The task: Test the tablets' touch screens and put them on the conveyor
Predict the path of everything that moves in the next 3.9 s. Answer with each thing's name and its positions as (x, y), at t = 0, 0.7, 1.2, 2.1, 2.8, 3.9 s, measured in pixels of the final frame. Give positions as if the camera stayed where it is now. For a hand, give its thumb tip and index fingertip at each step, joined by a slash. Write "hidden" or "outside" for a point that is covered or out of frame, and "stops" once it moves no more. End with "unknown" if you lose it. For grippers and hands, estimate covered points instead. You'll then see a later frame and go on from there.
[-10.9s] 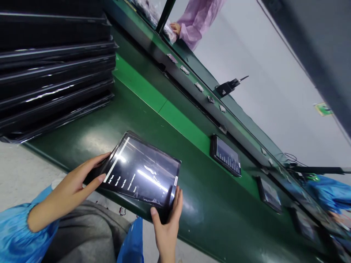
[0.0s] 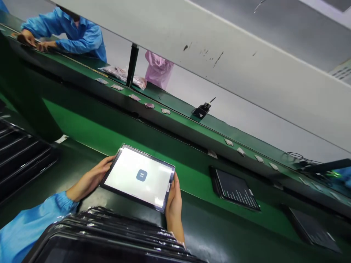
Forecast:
black tablet: (140, 178) (132, 177) (129, 178) (128, 178) (131, 178) (132, 178)
left hand: (111, 165)/(117, 157) (108, 158)/(113, 156) (112, 160)/(113, 157) (103, 156)/(111, 156) (107, 163)/(112, 154) (111, 169)/(113, 153)
right hand: (176, 180)/(173, 171) (159, 189)/(169, 170) (156, 192)/(169, 170) (156, 191)/(167, 171) (165, 184)/(169, 172) (170, 181)/(169, 171)

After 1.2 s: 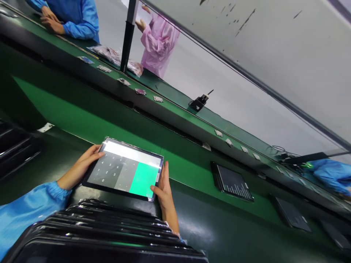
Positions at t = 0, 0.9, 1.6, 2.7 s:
left hand: (106, 151)/(108, 149) (96, 147)/(105, 147) (100, 154)/(106, 145) (106, 161)/(108, 144)
right hand: (152, 183)/(166, 161) (152, 182)/(164, 163) (161, 175)/(165, 163) (167, 173)/(165, 163)

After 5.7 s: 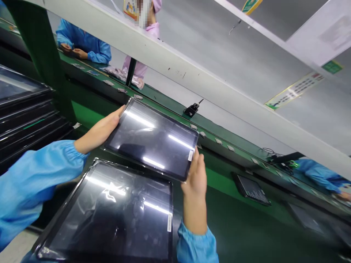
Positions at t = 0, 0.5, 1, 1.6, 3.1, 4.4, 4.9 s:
black tablet: (153, 139) (139, 162) (135, 167) (137, 165) (135, 162) stops
left hand: (123, 118)/(128, 108) (98, 155)/(106, 160) (105, 150)/(115, 156) (117, 146)/(118, 141) (118, 143)/(119, 140) (119, 145)/(118, 141) (124, 148)/(117, 140)
right hand: (199, 154)/(191, 143) (167, 161)/(163, 159) (165, 163)/(162, 161) (166, 163)/(163, 161) (165, 163)/(162, 161) (156, 168)/(161, 158) (156, 170)/(160, 158)

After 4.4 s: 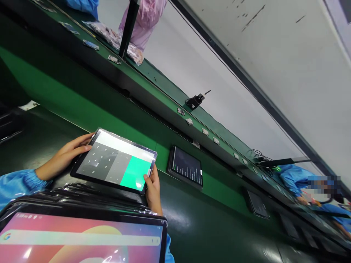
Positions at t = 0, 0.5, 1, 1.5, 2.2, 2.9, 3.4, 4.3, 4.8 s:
black tablet: (115, 161) (118, 161) (116, 161) (117, 161) (120, 161) (120, 160) (119, 160) (144, 148) (172, 153)
black tablet: (85, 237) (85, 237) (85, 237) (85, 237) (85, 237) (85, 237) (85, 237) (85, 237) outside
left hand: (93, 144)/(96, 134) (102, 147)/(95, 133) (88, 137)/(94, 134) (88, 140)/(95, 132) (102, 153)/(99, 130) (99, 150)/(99, 131) (93, 142)/(98, 130) (131, 124)/(133, 119) (5, 170)/(47, 165)
right hand: (144, 175)/(152, 160) (144, 178)/(152, 160) (143, 175)/(152, 160) (149, 173)/(153, 160) (155, 169)/(156, 159) (156, 169)/(156, 159) (147, 177)/(156, 159) (167, 162)/(176, 149) (171, 202)/(170, 191)

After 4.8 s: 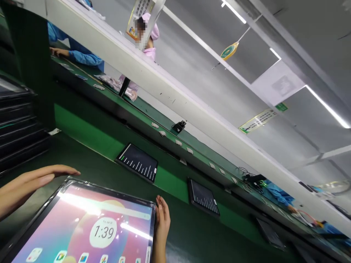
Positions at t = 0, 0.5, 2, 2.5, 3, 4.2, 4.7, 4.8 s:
black tablet: (93, 228) (79, 255) (125, 166) (120, 170) (117, 173) stops
left hand: (62, 163)/(78, 165) (67, 170)/(81, 172) (95, 143)/(108, 138) (77, 168)/(89, 171) unknown
right hand: (161, 205)/(160, 199) (147, 178)/(147, 174) (165, 166)/(159, 162) unknown

